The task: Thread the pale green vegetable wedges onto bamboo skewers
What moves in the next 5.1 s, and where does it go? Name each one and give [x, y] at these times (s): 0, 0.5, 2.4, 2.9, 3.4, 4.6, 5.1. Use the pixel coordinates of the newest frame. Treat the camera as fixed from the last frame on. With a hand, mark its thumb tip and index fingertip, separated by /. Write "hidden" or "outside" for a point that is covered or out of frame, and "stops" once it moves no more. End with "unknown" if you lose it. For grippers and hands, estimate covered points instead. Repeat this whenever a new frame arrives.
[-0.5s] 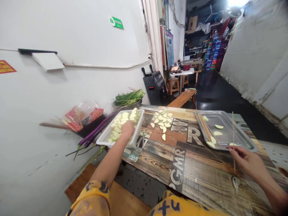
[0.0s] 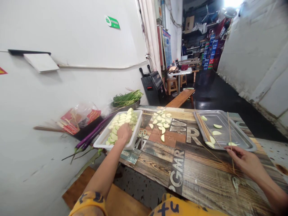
pair of bamboo skewers: [231, 146] [229, 146] [229, 149] [225, 151] [225, 151] [225, 147] [225, 147]
left hand: [129, 125]/[128, 128] [129, 127]/[129, 129] [136, 117]/[136, 112] [139, 119]/[141, 115] [132, 112]/[133, 110] [115, 128]/[112, 128] [113, 133]/[112, 135]
right hand: [227, 151]/[225, 150] [225, 151]/[224, 150] [225, 152]/[223, 150] [222, 152]/[221, 151] [222, 153]/[221, 151] stops

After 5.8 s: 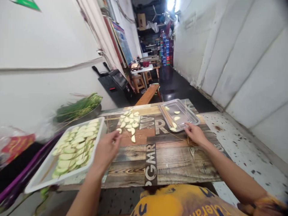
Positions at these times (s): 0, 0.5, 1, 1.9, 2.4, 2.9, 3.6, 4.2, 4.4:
pair of bamboo skewers: [186, 132] [188, 128] [174, 133] [169, 132] [168, 132] [170, 132] [183, 137] [172, 132] [172, 132]
pale green vegetable wedge: [173, 130] [174, 129] [156, 118] [155, 118] [156, 120] [154, 119] [155, 119] [161, 120] [163, 122]
left hand: [120, 138]/[119, 133] [176, 131]/[174, 129] [155, 119]/[154, 117] [154, 118]/[155, 116] [155, 120]/[156, 119] [154, 120]/[154, 119] [154, 119]/[155, 118] [160, 121]/[160, 121] [163, 122]/[163, 122]
right hand: [185, 129]/[183, 124] [191, 125]/[186, 123] [179, 135]/[174, 133] [177, 138]/[172, 133] [176, 139]/[171, 135] [177, 138]/[173, 134] [185, 133]/[181, 129] [176, 136]/[172, 135] [176, 137]/[172, 134]

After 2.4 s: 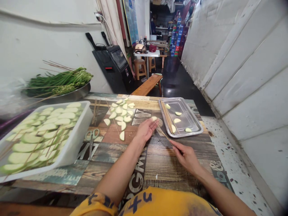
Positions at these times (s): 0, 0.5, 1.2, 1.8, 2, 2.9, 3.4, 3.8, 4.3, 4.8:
pair of bamboo skewers: [166, 137] [169, 138] [185, 149] [172, 139] [171, 139] [172, 140] [173, 142] [174, 142] [178, 143] [195, 138]
pale green vegetable wedge: [154, 119] [152, 118] [154, 118] [160, 121] [163, 123] [164, 124] [166, 125] [167, 126] [174, 129] [193, 122]
left hand: [153, 119]/[155, 118] [152, 118]/[152, 118] [153, 118]/[153, 117] [159, 121]/[159, 121] [162, 124]/[163, 124] [164, 125]/[164, 125] [165, 126]/[165, 126] [167, 126]/[167, 127] [174, 130]/[174, 130] [179, 124]/[180, 124]
right hand: [174, 149]/[169, 141] [175, 147]/[172, 141] [187, 145]/[183, 138] [175, 146]/[170, 141] [175, 146]/[170, 141] [176, 146]/[170, 142] [175, 146]/[170, 146] [174, 145]/[170, 146] [176, 140]/[172, 143] [195, 131]/[189, 132]

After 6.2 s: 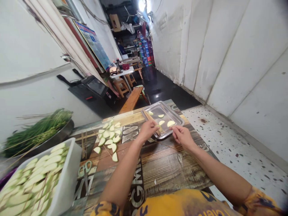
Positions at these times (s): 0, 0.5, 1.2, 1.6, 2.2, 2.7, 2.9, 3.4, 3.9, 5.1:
pair of bamboo skewers: [175, 131] [155, 150] [154, 150] [155, 149] [154, 149] [154, 149] [154, 151] [159, 141] [180, 125] [155, 150]
pale green vegetable wedge: [171, 124] [153, 148] [153, 148] [154, 148] [153, 148] [153, 148] [153, 149] [157, 139] [178, 119] [154, 148]
pale green vegetable wedge: [158, 127] [136, 132] [136, 132] [138, 132] [138, 133] [138, 133] [125, 133] [101, 171] [97, 173] [97, 173]
pale green vegetable wedge: [162, 122] [162, 122] [162, 122] [162, 122] [162, 122] [162, 122] [162, 122] [162, 122] [162, 122] [133, 133]
left hand: [160, 128]/[157, 126] [135, 133]/[135, 132] [134, 133]/[135, 131] [137, 133]/[138, 131] [137, 132]/[138, 132] [137, 132]/[138, 132] [123, 133]/[125, 133] [98, 168]/[100, 168] [161, 124]/[159, 123] [130, 133]/[131, 133]
right hand: [172, 127]/[169, 130] [157, 151]/[157, 157] [156, 151]/[156, 157] [156, 150]/[155, 155] [156, 151]/[155, 157] [156, 150]/[154, 156] [156, 152]/[155, 156] [160, 143]/[157, 145] [179, 123]/[175, 124] [158, 151]/[158, 158]

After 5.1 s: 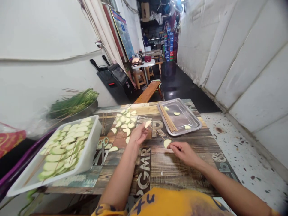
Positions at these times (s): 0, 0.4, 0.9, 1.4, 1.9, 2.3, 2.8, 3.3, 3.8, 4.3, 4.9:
pale green vegetable wedge: [148, 124] [148, 124] [148, 123] [150, 123] [151, 122] [151, 122] [153, 123] [155, 124] [158, 126] [153, 133] [152, 136]
left hand: [146, 123]/[147, 123] [145, 122]/[147, 123] [146, 122]/[147, 122] [149, 121]/[150, 122] [149, 121]/[149, 121] [150, 122]/[150, 122] [151, 122]/[151, 122] [154, 123]/[154, 123] [157, 125]/[157, 126] [129, 139]/[131, 137] [120, 143]/[118, 144]

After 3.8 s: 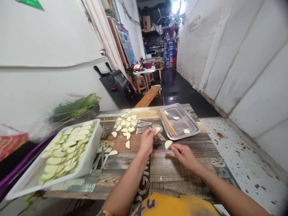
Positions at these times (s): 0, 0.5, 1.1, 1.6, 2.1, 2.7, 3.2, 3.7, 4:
pair of bamboo skewers: [169, 145] [165, 152] [167, 147] [174, 145] [251, 161] [252, 174] [269, 180] [208, 163] [162, 144]
pale green vegetable wedge: [168, 144] [164, 151] [166, 146] [172, 142] [251, 159] [251, 172] [270, 178] [209, 159] [161, 143]
pale green vegetable wedge: [113, 152] [113, 152] [111, 149] [144, 141] [180, 132] hidden hidden hidden hidden
pale green vegetable wedge: [157, 130] [153, 137] [152, 140] [168, 137] [183, 133] hidden hidden hidden hidden
left hand: [157, 129]/[156, 130] [129, 142]/[130, 141] [120, 147]/[118, 147] [152, 140]/[150, 140] [188, 136]/[181, 133] unknown
right hand: [172, 147]/[168, 151] [168, 154]/[165, 157] [171, 150]/[167, 152] [177, 150]/[177, 152] [261, 172]/[249, 174] [255, 177]/[246, 173] [273, 186]/[261, 180] [213, 170]/[208, 165] [165, 146]/[161, 149]

